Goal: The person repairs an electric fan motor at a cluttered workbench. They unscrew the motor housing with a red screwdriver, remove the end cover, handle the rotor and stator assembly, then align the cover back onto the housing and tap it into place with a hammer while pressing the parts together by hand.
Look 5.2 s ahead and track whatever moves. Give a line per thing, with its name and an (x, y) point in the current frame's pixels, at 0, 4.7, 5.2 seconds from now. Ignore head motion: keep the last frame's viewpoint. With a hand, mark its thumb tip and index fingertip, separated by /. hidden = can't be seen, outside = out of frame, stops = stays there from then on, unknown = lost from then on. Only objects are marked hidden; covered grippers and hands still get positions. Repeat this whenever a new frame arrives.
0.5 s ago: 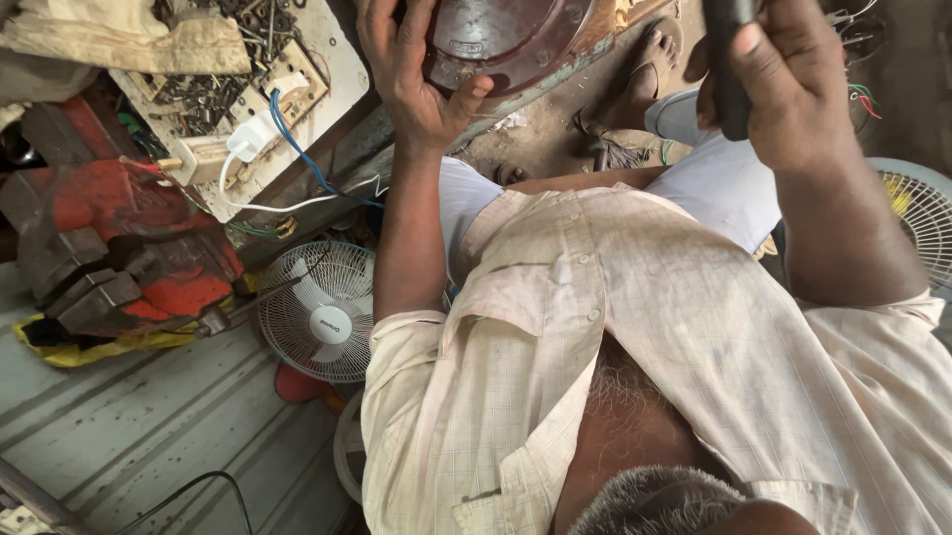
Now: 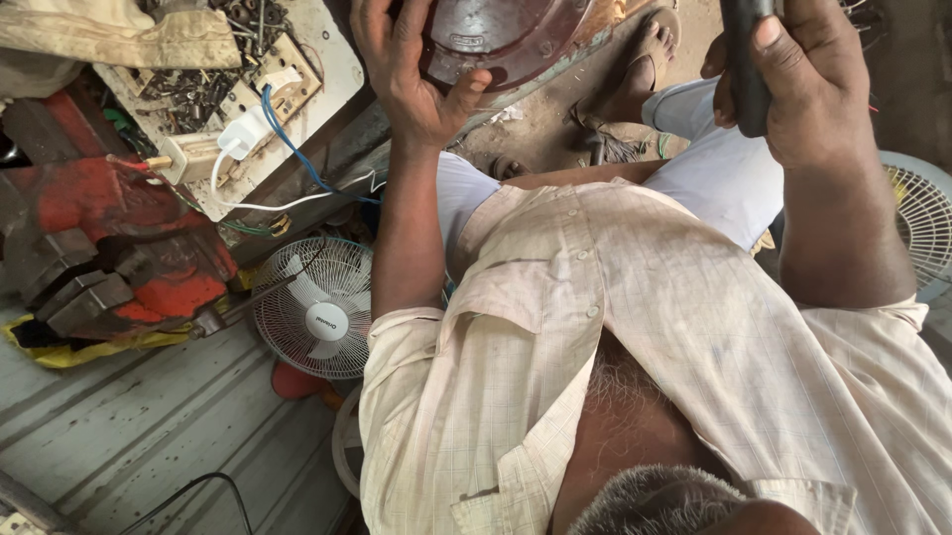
maroon round fan motor housing: (498, 33) outside outside
left hand: (489, 80)/outside outside outside

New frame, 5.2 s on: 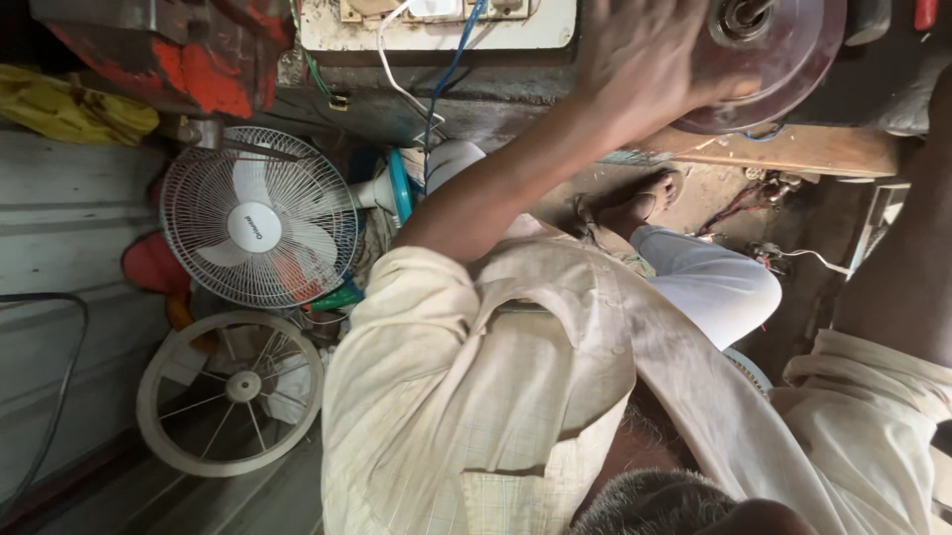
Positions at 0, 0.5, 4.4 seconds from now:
maroon round fan motor housing: (756, 48) (737, 91) (598, 106)
left hand: (737, 97)/outside (652, 161)/(674, 78) (574, 123)/(590, 30)
right hand: (911, 65)/(916, 61) (928, 136)/(939, 112) (682, 155)/(672, 175)

